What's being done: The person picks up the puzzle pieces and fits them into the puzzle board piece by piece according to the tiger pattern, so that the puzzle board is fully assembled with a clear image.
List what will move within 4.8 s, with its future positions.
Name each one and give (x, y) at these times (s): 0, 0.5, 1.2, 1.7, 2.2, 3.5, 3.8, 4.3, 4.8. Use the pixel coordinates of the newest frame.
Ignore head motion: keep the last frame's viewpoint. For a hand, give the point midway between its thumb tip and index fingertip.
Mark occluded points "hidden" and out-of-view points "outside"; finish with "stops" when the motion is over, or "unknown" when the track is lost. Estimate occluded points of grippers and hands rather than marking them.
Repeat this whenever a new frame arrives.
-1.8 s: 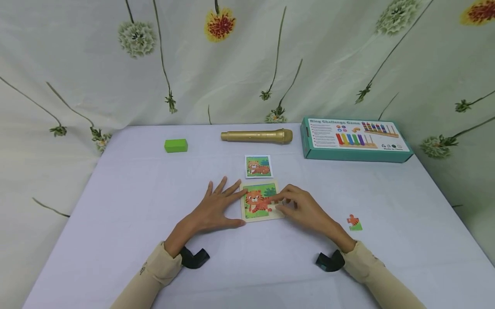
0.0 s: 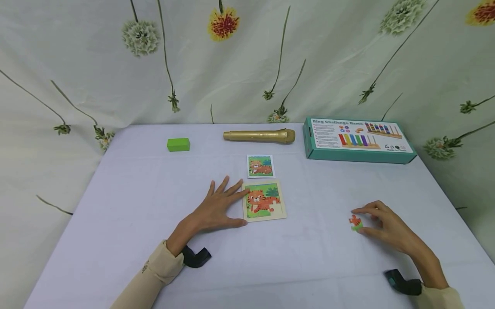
orange and green puzzle piece: (356, 223) (356, 222) (349, 219) (337, 213) (322, 207) (280, 206) (276, 206) (275, 207) hidden
right hand: (345, 221) (345, 222) (340, 215) (327, 208) (313, 202) (271, 201) (268, 202) (266, 203) unknown

